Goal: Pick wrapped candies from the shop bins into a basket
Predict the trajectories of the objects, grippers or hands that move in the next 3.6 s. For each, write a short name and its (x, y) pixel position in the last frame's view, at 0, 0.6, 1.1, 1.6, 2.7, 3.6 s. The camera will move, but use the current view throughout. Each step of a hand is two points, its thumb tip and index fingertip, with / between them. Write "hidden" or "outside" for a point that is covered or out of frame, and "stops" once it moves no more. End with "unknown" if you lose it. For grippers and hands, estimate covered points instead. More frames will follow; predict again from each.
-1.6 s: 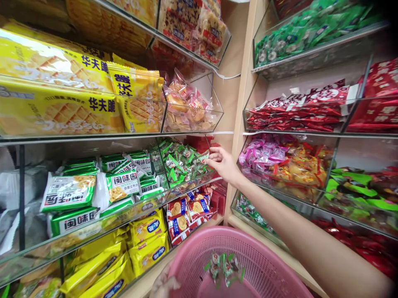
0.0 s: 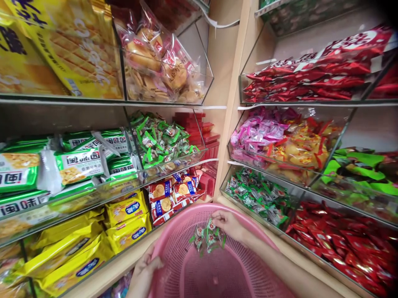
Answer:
pink plastic basket: (216, 258) (209, 253) (202, 248) (206, 251) (213, 276) (208, 249)
green wrapped candy: (212, 224) (207, 235) stops
green wrapped candy: hidden hidden (168, 139) (187, 134) (187, 258) (182, 258)
right hand: (211, 221)/(211, 219) (212, 186)/(208, 189) (167, 142)/(176, 148) (189, 138)/(189, 133) (191, 251)/(182, 249) (174, 155)/(177, 155)

